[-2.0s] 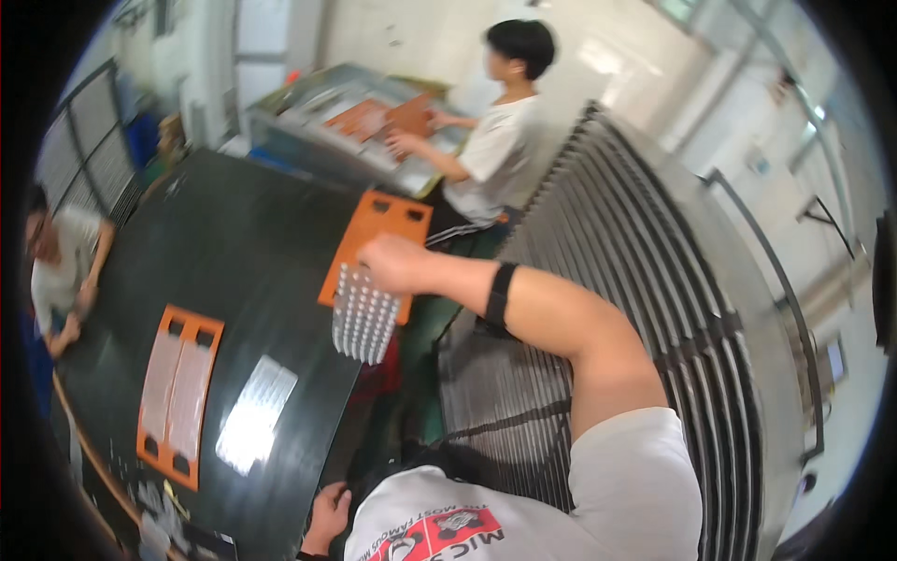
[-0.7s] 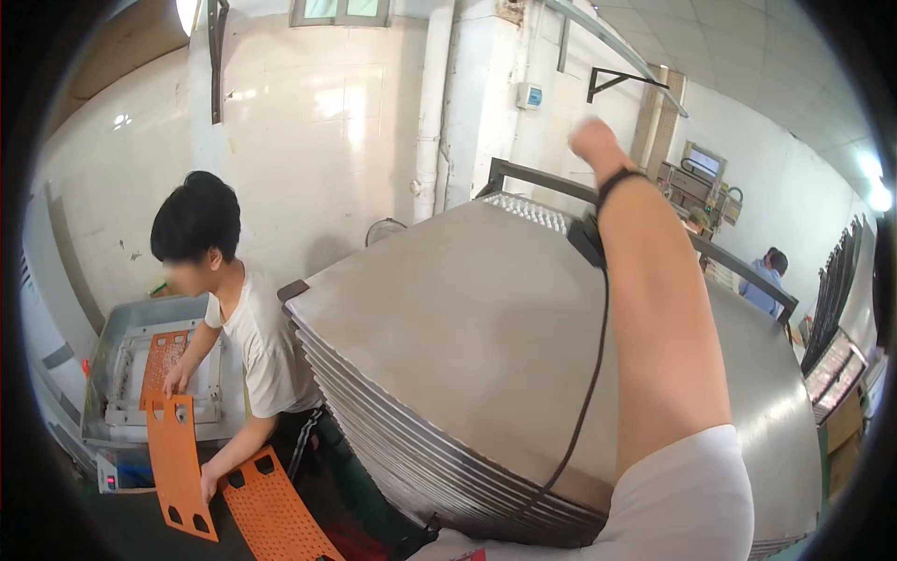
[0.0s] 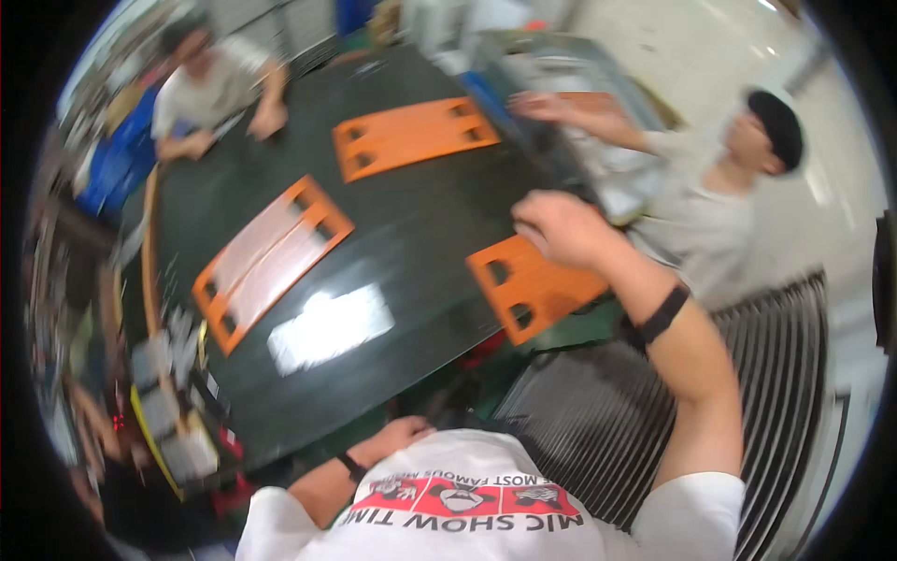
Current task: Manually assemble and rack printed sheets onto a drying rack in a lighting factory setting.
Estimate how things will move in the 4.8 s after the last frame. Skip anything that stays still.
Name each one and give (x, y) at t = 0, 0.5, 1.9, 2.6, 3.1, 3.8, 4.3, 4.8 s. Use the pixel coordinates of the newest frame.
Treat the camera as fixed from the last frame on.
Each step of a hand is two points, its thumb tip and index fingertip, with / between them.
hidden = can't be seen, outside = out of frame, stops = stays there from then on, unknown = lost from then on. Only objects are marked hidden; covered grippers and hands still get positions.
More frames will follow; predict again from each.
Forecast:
clear dotted printed sheet: (331, 328) (331, 328) (420, 341) (697, 212) hidden (771, 539) hidden hidden
left hand: (433, 433)/(427, 434) (375, 467)/(377, 465) (371, 449)/(369, 449) (385, 415)/(384, 408) (438, 408)/(439, 398) (442, 382)/(441, 380) (424, 421)/(426, 418) (339, 456)/(338, 455)
right hand: (523, 228)/(526, 221) (410, 313)/(392, 297) (484, 323)/(480, 329) (771, 189)/(768, 187) unknown

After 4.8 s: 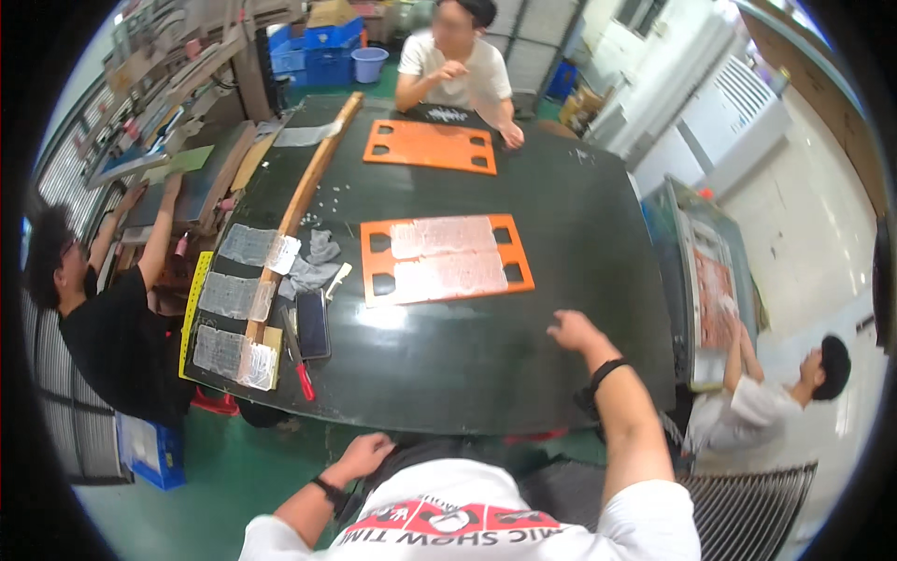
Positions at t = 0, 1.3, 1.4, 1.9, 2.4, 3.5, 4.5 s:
orange perforated jig plate: (447, 258) (465, 371) stops
clear dotted printed sheet: (443, 236) (471, 348) stops
clear dotted printed sheet: (448, 276) (467, 396) stops
left hand: (393, 448)/(388, 446) (433, 423)/(423, 384) (433, 424)/(421, 385) (469, 426)/(455, 391) (469, 416)/(460, 376) (445, 387)/(425, 346) (402, 356)/(393, 333)
right hand: (551, 329)/(558, 314) (519, 412)/(535, 402) (480, 412)/(496, 395) (486, 414)/(510, 387) (492, 417)/(517, 387) (480, 368)/(501, 340) (531, 360)/(542, 341)

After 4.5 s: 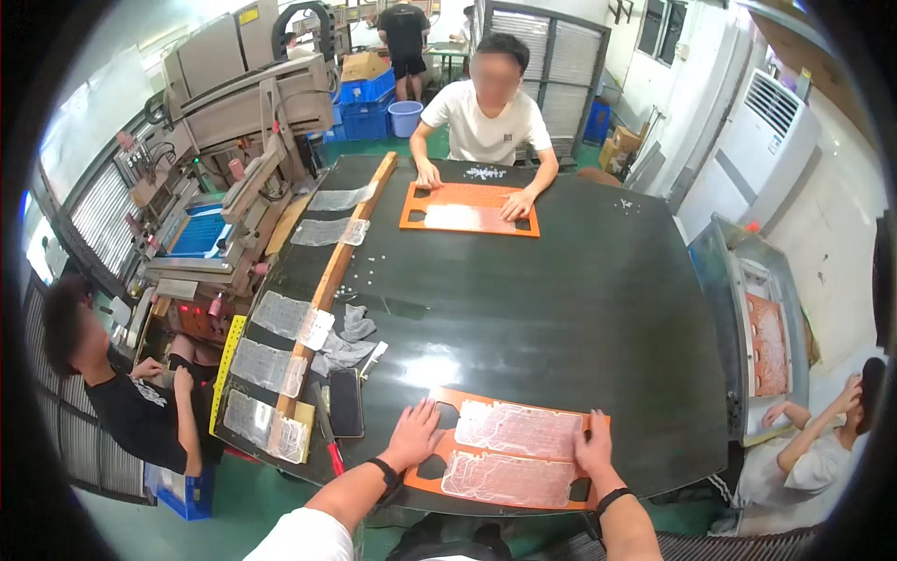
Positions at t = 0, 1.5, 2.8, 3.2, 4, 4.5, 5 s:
orange perforated jig plate: (512, 452) (510, 455) (508, 454) (539, 424) (658, 477) (683, 449) (683, 449)
clear dotted printed sheet: (519, 429) hidden hidden (505, 481) stops
clear dotted printed sheet: (507, 480) hidden hidden hidden (539, 450) stops
left hand: (441, 431)/(433, 407) (429, 429)/(410, 437) (426, 419)/(411, 425) (449, 412)/(450, 416) (641, 505)/(651, 491) (438, 534)/(441, 519) (415, 542)/(412, 530)
right hand: (579, 432)/(591, 412) (606, 454)/(603, 463) (607, 452)/(601, 459) (661, 432)/(653, 437) (657, 521)/(642, 533) (641, 502)/(610, 510) (582, 492)/(573, 505)

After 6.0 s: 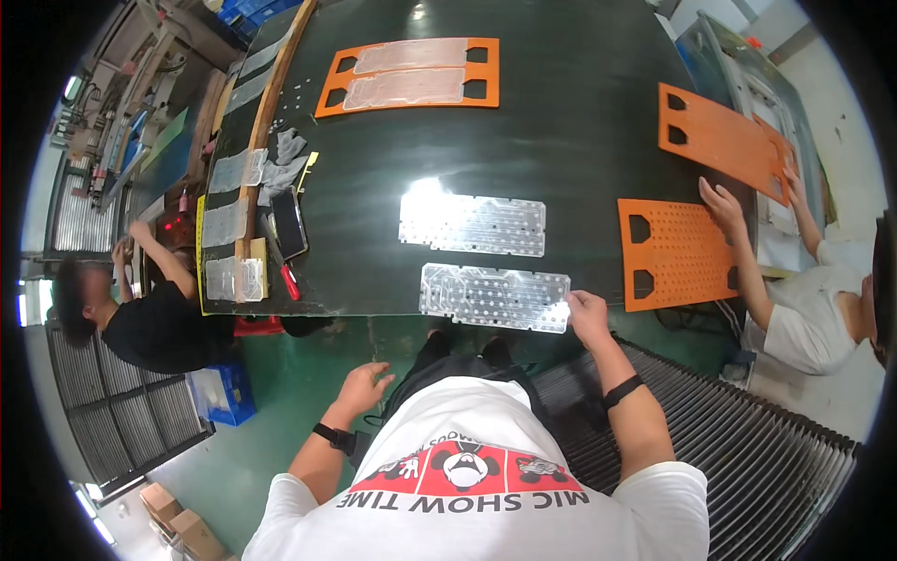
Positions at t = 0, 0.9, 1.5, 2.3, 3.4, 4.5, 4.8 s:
clear dotted printed sheet: (495, 297) (640, 501) hidden hidden hidden hidden hidden
clear dotted printed sheet: (472, 224) (472, 224) (472, 224) (472, 224) (472, 224) (543, 265) (541, 266)
left hand: (391, 378)/(386, 367) (412, 342)/(422, 332) (422, 422)/(428, 416) (397, 441)/(403, 428) (392, 324)/(399, 318) (396, 339)/(391, 332) (404, 337)/(400, 329)
right hand: (566, 294)/(561, 298) (705, 437)/(703, 436) unknown

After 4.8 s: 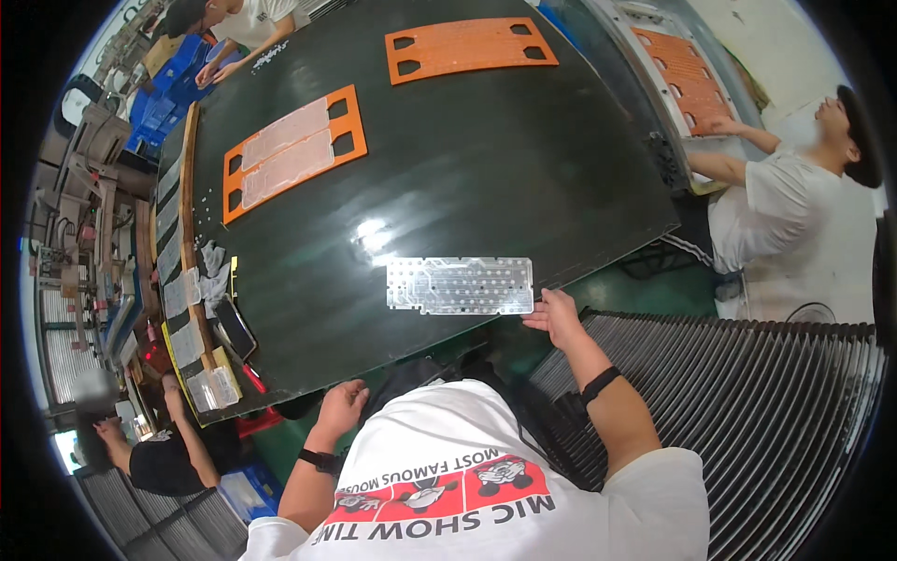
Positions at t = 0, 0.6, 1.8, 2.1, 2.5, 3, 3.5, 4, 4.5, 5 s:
clear dotted printed sheet: (460, 285) (460, 286) hidden (815, 500) hidden hidden hidden hidden hidden hidden
orange perforated jig plate: (293, 151) (293, 151) (293, 151) (293, 151) (293, 151) (293, 151) (293, 151) (279, 168) (363, 276) (379, 293)
clear dotted printed sheet: (289, 167) (289, 167) (289, 167) (289, 167) (289, 167) (289, 167) (289, 167) (288, 180) (370, 305) (375, 325)
clear dotted printed sheet: (285, 133) (285, 133) (285, 133) (285, 133) (285, 133) (285, 133) (285, 133) (295, 137) (360, 247) (365, 267)
left hand: (365, 393)/(361, 386) (363, 386)/(360, 378) (455, 308)/(450, 302) (472, 304)/(468, 296) (473, 300)/(471, 291) (372, 323)/(368, 314) (329, 345)/(323, 352) (330, 345)/(322, 351) (372, 348)/(347, 319) (378, 361)/(344, 333)

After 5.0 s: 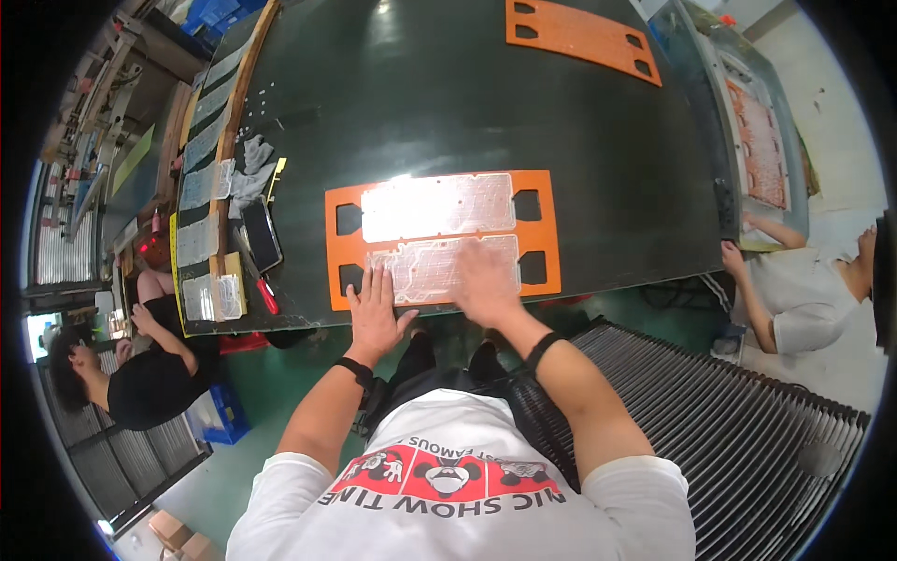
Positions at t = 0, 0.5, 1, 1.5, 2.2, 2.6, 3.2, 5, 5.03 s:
orange perforated jig plate: (442, 238) (442, 238) (442, 238) (442, 238) (442, 238) (442, 238) (442, 238) (454, 314) (455, 312)
clear dotted printed sheet: (442, 271) (442, 271) (442, 271) (442, 271) (442, 271) (442, 271) (442, 271) (453, 348) (455, 345)
clear dotted printed sheet: (439, 206) (439, 206) (439, 206) (439, 206) (439, 206) (439, 206) (439, 206) (454, 281) (455, 281)
left hand: (413, 311)/(385, 272) (507, 296)/(486, 244) (411, 285)/(374, 248) (449, 286)/(425, 242) (422, 250)/(387, 211) (498, 230)/(475, 187) (488, 233)/(466, 190) (340, 324)/(356, 295) (339, 323)/(354, 294)
right hand: (458, 290)/(470, 250) (489, 280)/(507, 239) (497, 280)/(516, 239) (503, 279)/(521, 238) (450, 229)/(465, 189) (482, 219)/(507, 182) (487, 220)/(515, 183) (582, 318)/(568, 293) (584, 316)/(569, 290)

